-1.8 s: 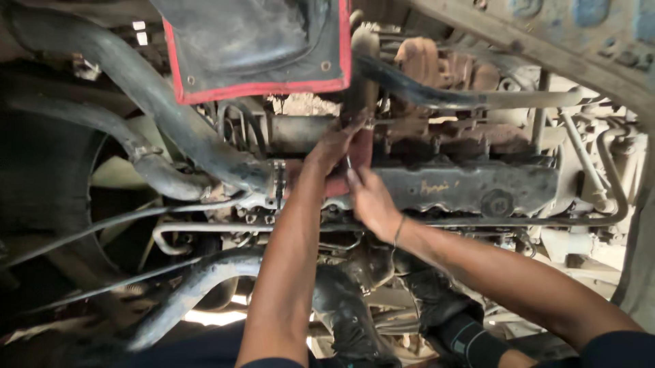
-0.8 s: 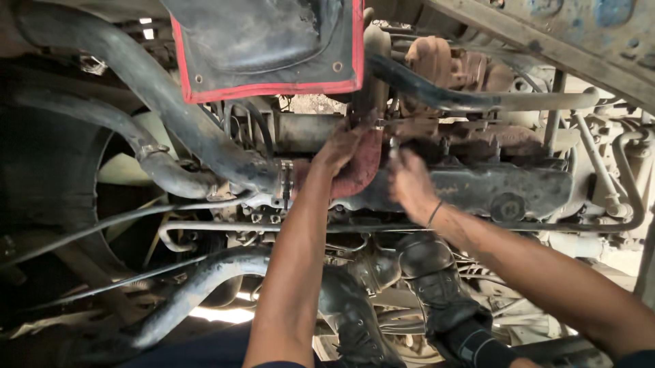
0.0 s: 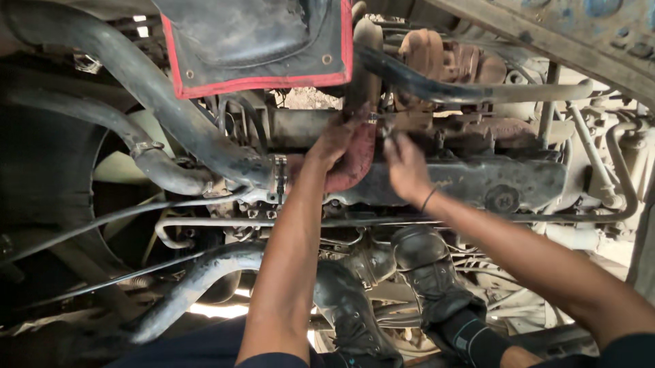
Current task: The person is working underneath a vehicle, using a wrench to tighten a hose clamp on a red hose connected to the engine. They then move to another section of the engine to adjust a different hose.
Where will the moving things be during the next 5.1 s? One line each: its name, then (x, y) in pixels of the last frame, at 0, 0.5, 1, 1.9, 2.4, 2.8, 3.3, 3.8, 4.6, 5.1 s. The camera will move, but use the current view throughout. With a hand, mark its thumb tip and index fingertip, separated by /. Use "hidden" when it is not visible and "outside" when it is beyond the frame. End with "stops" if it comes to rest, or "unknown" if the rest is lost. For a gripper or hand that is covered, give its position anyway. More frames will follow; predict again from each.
small steel wrench: (389, 137) (371, 135) (385, 118) (384, 123) (387, 118) (371, 133) (386, 117) (387, 137) (391, 137) (386, 125)
right hand: (385, 143)/(384, 146) (372, 139)/(362, 141) (384, 122)/(383, 116) (380, 128)/(376, 129) (385, 128)/(383, 122) (371, 143)/(362, 149) (387, 125)/(385, 121) (384, 139)/(379, 144) (388, 142)/(389, 151) (385, 130)/(386, 129)

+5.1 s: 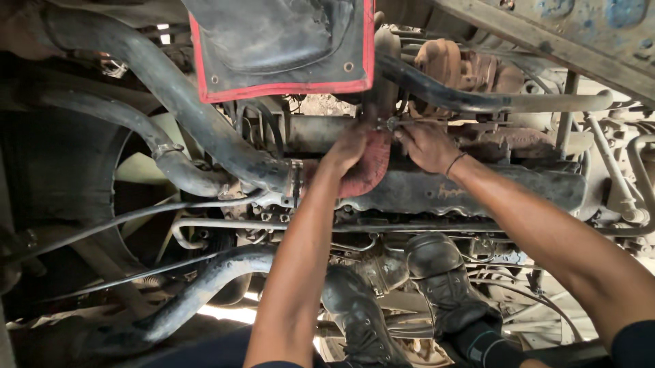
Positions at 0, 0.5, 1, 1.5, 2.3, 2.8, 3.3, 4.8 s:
small steel wrench: (399, 127) (395, 131) (423, 133) (397, 128) (405, 120) (404, 123) (402, 128) (403, 121)
left hand: (372, 109)/(377, 110) (376, 193)/(354, 149) (371, 122)/(364, 128) (367, 121)/(367, 127) (379, 120)/(377, 123) stops
right hand: (398, 131)/(399, 131) (390, 133)/(389, 132) (410, 130)/(413, 128) (391, 130)/(391, 135) (406, 123)/(409, 111) (400, 125)/(398, 122) (404, 129)/(403, 140) (405, 128)/(407, 130)

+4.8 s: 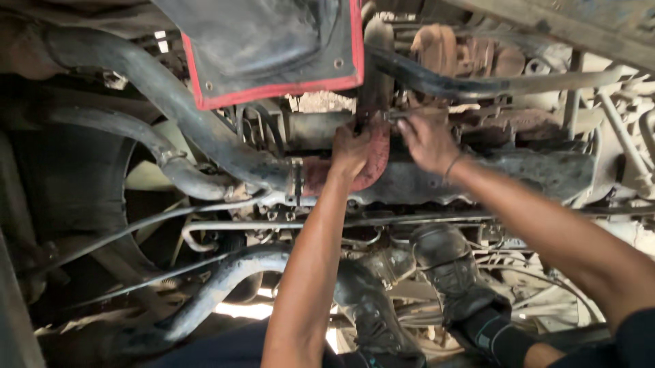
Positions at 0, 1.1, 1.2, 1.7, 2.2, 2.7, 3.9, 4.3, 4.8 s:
small steel wrench: (399, 117) (397, 116) (397, 114) (384, 131) (397, 116) (383, 127) (383, 134) (393, 121) (397, 115)
right hand: (401, 123)/(403, 125) (399, 125)/(398, 119) (399, 123)/(397, 117) (379, 123)/(375, 142) (399, 124)/(398, 117) (390, 118)/(382, 130) (381, 129)/(379, 137) (396, 129)/(400, 129) (398, 122)/(397, 115)

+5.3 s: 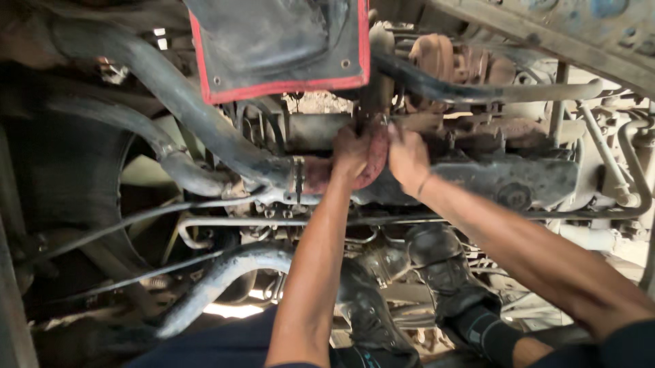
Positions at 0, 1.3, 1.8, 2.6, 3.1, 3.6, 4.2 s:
small steel wrench: (392, 129) (389, 125) (385, 130) (396, 118) (391, 133) (388, 149) (398, 119)
right hand: (392, 120)/(393, 127) (391, 127)/(392, 145) (385, 121)/(382, 130) (394, 124)/(395, 118) (390, 125)/(392, 136) (392, 143)/(387, 159) (397, 127)/(398, 118)

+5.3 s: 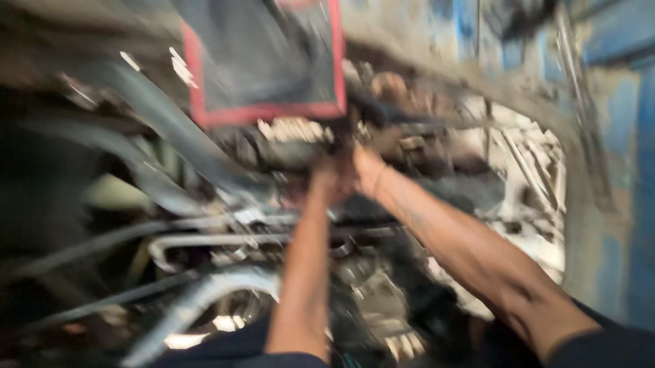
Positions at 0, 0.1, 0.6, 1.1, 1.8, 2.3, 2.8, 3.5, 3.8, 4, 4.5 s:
small steel wrench: (363, 159) (362, 160) (382, 166) (389, 166) (170, 199) outside outside hidden hidden hidden hidden
left hand: (355, 147)/(346, 144) (355, 149)/(346, 148) (369, 184)/(348, 175) (365, 181)/(348, 160) (170, 194)/(164, 199) outside outside (193, 346)/(191, 344) (220, 323)/(209, 322) (210, 279)/(195, 274) (214, 244)/(197, 235)
right hand: (354, 141)/(342, 157) (357, 146)/(347, 162) (377, 168)/(377, 181) (384, 161)/(385, 162) (183, 201)/(183, 202) (257, 337)/(255, 328) (259, 253)/(261, 246) (264, 238)/(256, 230) (295, 207)/(280, 196) (358, 176)/(340, 165) (487, 129)/(470, 86)

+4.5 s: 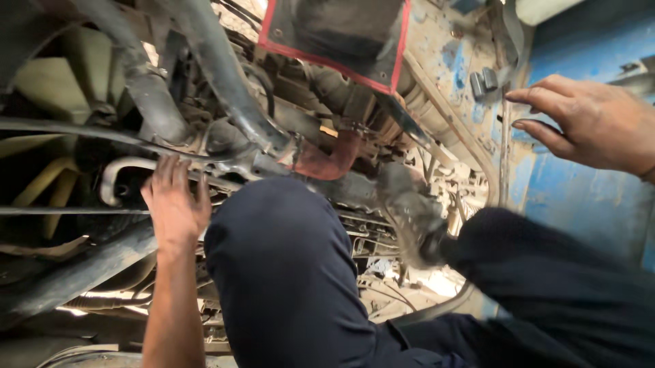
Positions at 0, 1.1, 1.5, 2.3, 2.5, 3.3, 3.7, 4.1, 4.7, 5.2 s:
long bent metal pipe: (343, 208) (343, 208) (343, 208) (343, 208) (265, 188) (256, 160) (265, 145) (268, 144) (272, 140) (275, 138)
left hand: (204, 175)/(185, 159) (247, 332)/outside (248, 341)/outside (284, 310)/(255, 308) (300, 237)/(277, 235) (253, 183)/(231, 182) (258, 171)/(235, 172) (253, 175)/(230, 177) stops
right hand: (519, 129)/(513, 98) (318, 91)/(320, 78) (316, 117)/(315, 106) (135, 196)/(114, 197) (108, 196)/(110, 201) (110, 176)/(103, 174) (113, 162)/(108, 156) (116, 153)/(113, 147) (133, 161)/(134, 155) (137, 161)/(138, 155)

